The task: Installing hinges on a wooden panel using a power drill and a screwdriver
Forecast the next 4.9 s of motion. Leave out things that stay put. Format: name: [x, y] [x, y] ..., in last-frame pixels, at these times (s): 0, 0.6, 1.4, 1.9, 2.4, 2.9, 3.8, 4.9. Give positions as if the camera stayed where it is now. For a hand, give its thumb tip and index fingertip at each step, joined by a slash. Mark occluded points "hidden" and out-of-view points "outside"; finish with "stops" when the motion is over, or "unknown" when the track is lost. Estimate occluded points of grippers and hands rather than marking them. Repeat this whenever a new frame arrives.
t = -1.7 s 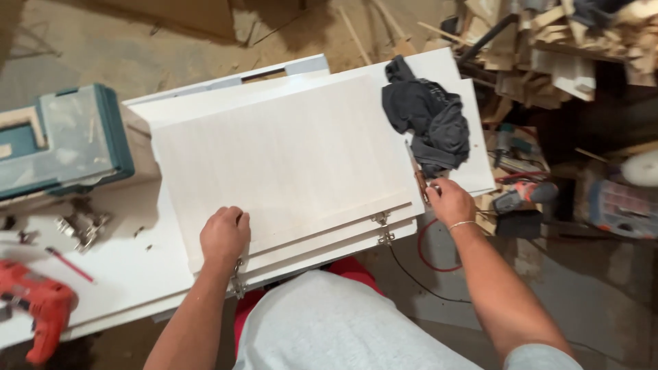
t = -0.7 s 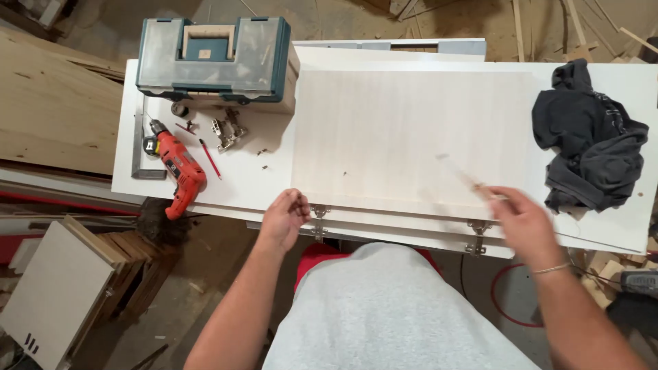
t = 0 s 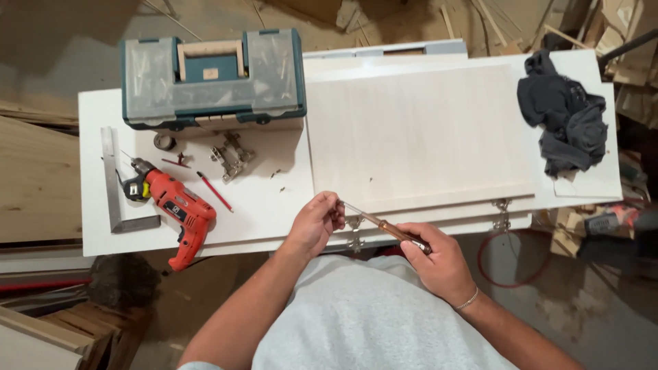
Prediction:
wooden-handled screwdriver: [388, 227] [373, 240] [397, 230] [394, 230] [388, 223] [369, 215] stops
small metal screw: [341, 201] [337, 211] [355, 214] hidden hidden hidden hidden hidden
left hand: [333, 196]/[336, 202] [334, 206]/[335, 212] [340, 235]/[346, 226] [348, 233]/[350, 207] [361, 205]/[359, 204] stops
right hand: [404, 243]/[399, 227] [384, 256]/[381, 241] [413, 240]/[424, 227] [407, 237]/[414, 224] [395, 230]/[401, 216] [374, 224]/[384, 215] [364, 226]/[385, 209] [375, 213]/[388, 211]

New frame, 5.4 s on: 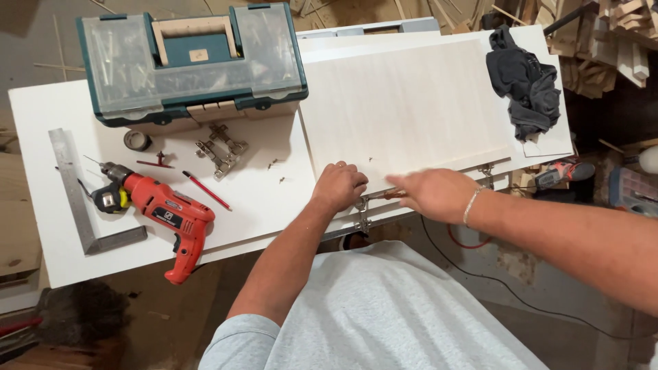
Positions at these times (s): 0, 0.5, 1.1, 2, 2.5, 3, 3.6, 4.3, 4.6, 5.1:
wooden-handled screwdriver: [393, 194] [385, 202] [395, 193] [393, 196] [395, 198] [393, 194] [408, 217] [401, 202] [404, 206] [400, 209]
small metal screw: [370, 159] [370, 159] [370, 159] [370, 159] [370, 159] [370, 159] [360, 170] [347, 185] [352, 199] [365, 203]
left hand: [366, 188]/[364, 184] [365, 189]/[364, 184] [366, 188]/[364, 184] [365, 189]/[364, 184] [365, 189]/[364, 184] [366, 188]/[364, 184] [371, 161]/[368, 160] [340, 181]/[344, 184] [348, 197]/[348, 198] [356, 212]/[357, 202]
right hand: [403, 201]/[392, 180] [399, 213]/[397, 205] [396, 199]/[399, 186] [400, 197]/[405, 189] [403, 203]/[399, 188] [398, 196]/[398, 189] [428, 223]/[420, 215] [423, 211]/[416, 198] [427, 212]/[421, 202] [413, 214]/[408, 206]

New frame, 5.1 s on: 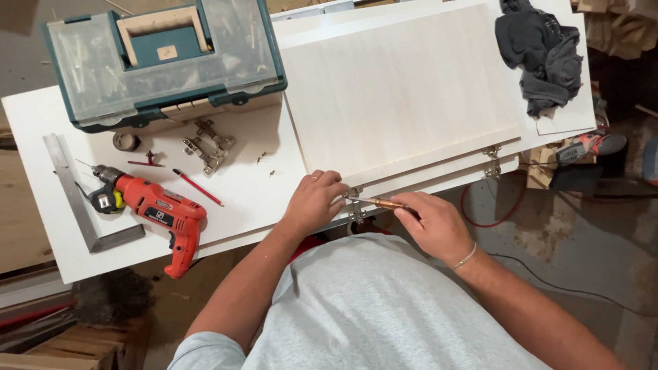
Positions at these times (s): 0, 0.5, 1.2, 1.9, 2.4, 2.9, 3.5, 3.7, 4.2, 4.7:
wooden-handled screwdriver: [383, 203] [377, 200] [357, 188] [353, 200] [354, 200] [354, 203] [348, 201] [351, 198] [352, 198] [345, 203]
left hand: [345, 204]/[346, 193] [342, 209]/[342, 183] [350, 218]/[344, 209] [350, 203]/[371, 158] [356, 200]/[368, 178] [371, 201]/[367, 181] [411, 191]/[413, 165] [408, 188]/[409, 164] [406, 184]/[411, 161] [411, 192]/[408, 164]
right hand: [397, 209]/[392, 200] [384, 206]/[381, 197] [353, 196]/[372, 189] [367, 199]/[376, 187] [354, 211]/[366, 192] [368, 211]/[372, 189] [367, 202]/[360, 185] [357, 200]/[359, 191] [361, 203]/[357, 186] [366, 209]/[356, 194]

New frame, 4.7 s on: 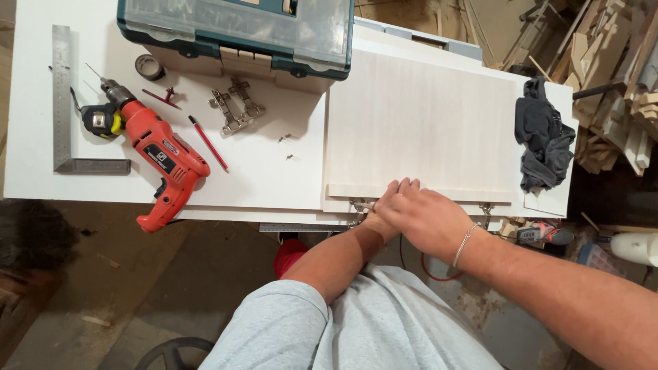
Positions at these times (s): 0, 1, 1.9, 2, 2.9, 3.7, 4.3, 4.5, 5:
wooden-handled screwdriver: [374, 209] [374, 211] [374, 211] [381, 211] [379, 208] [400, 214] stops
right hand: [395, 220]/[388, 203] [392, 218]/[386, 208] [387, 224]/[375, 211] [385, 218]/[383, 209] [394, 215]/[389, 210] [415, 230]/[409, 219] [420, 223]/[413, 218] stops

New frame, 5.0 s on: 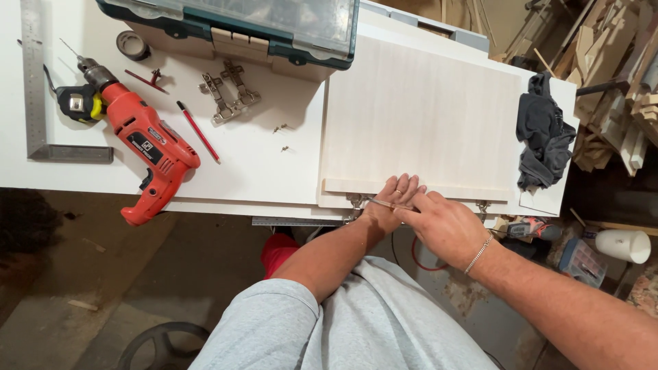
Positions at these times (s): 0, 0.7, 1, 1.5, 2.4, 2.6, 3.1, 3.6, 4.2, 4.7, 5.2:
wooden-handled screwdriver: [397, 208] [393, 206] [390, 210] [393, 212] [398, 205] [386, 212] [377, 210] stops
right hand: [416, 217]/[405, 216] [397, 217]/[393, 205] [404, 217]/[390, 207] [408, 221]/[391, 212] [398, 215]/[395, 203] [397, 227]/[387, 210] [386, 225]/[380, 212] [389, 225]/[383, 211] [390, 221]/[382, 213] [384, 223]/[378, 205] [384, 215]/[379, 206]

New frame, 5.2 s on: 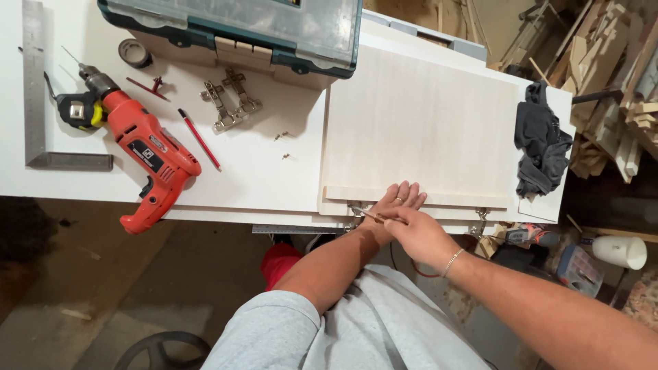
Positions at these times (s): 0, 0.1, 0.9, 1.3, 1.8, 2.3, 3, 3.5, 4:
wooden-handled screwdriver: [379, 218] [380, 222] [377, 220] [378, 213] [364, 212] [365, 213] [385, 224] [401, 221] [402, 219]
right hand: [385, 224]/[381, 215] [387, 232]/[379, 216] [390, 229]/[377, 222] [378, 225]/[372, 212] [382, 224]/[378, 216] [383, 224]/[374, 213] [392, 239]/[388, 219] [411, 237]/[405, 223] [411, 232]/[405, 220]

